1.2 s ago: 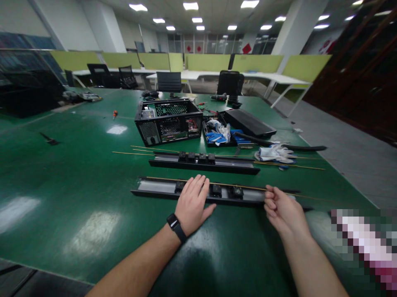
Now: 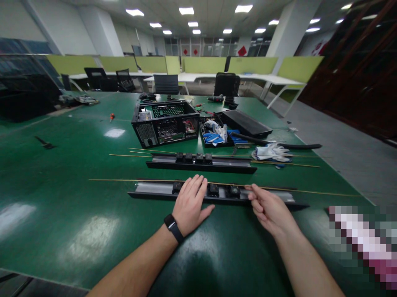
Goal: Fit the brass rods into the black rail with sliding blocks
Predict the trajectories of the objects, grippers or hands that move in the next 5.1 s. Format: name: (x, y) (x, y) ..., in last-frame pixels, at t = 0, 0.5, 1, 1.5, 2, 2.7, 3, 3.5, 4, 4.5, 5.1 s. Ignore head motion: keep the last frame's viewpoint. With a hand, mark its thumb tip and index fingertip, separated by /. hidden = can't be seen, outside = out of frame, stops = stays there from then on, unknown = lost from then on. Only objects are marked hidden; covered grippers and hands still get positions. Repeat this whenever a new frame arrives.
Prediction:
long thin brass rod: (226, 185) (215, 184) (202, 182) (180, 180) (169, 179) (165, 178) (159, 178) (154, 178) (152, 178) (152, 177) (144, 178)
right hand: (256, 185)/(254, 187) (259, 184)/(258, 186) (259, 183)/(258, 186) (247, 181)/(248, 184) (247, 179)/(243, 182) (255, 178)/(253, 184) (248, 179)/(247, 185) (245, 179)/(244, 184) (245, 179)/(246, 185) (246, 179)/(245, 185) (259, 179)/(258, 185)

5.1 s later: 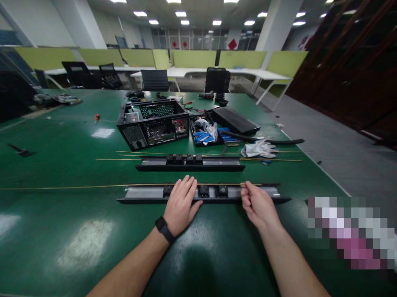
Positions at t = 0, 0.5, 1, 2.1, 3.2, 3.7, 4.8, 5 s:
long thin brass rod: (131, 186) (135, 185) (142, 186) (151, 186) (169, 185) (174, 185) (189, 185) (189, 185)

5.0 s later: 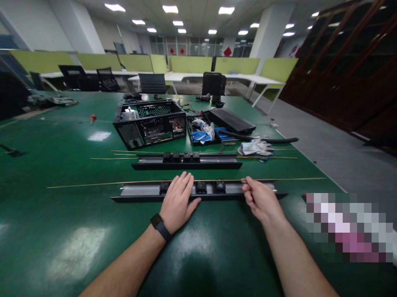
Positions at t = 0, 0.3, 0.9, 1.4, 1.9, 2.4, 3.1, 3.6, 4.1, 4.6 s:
long thin brass rod: (186, 181) (191, 181) (194, 180) (195, 180) (195, 181) (196, 180) (197, 180) (199, 180) (201, 180) (202, 180)

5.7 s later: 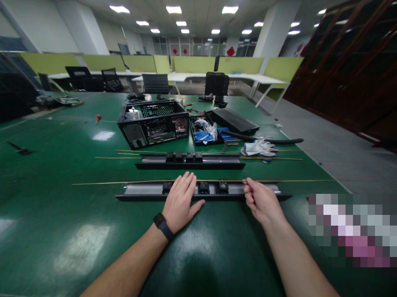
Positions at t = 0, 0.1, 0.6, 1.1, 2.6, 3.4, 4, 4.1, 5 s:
long thin brass rod: (208, 181) (209, 180) (212, 181) (213, 181) (218, 181) (222, 181) (223, 181) (224, 181) (229, 181)

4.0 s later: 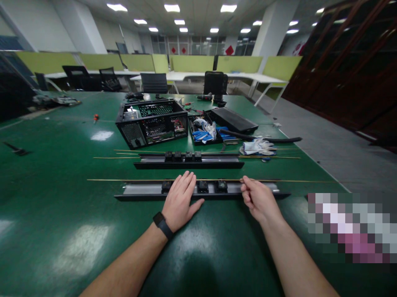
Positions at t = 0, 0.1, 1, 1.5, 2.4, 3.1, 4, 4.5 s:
long thin brass rod: (222, 180) (222, 180) (228, 180) (228, 179) (234, 179) (237, 180) (239, 180) (241, 180)

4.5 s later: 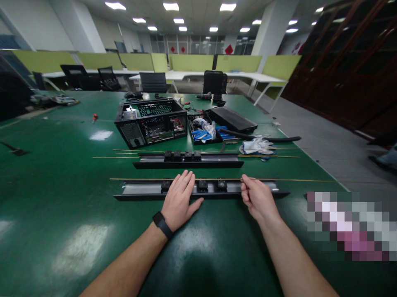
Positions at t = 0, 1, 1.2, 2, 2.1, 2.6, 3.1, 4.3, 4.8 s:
long thin brass rod: (240, 179) (242, 179) (244, 179) (246, 179) (248, 180) (248, 179) (250, 179) (254, 179) (255, 179)

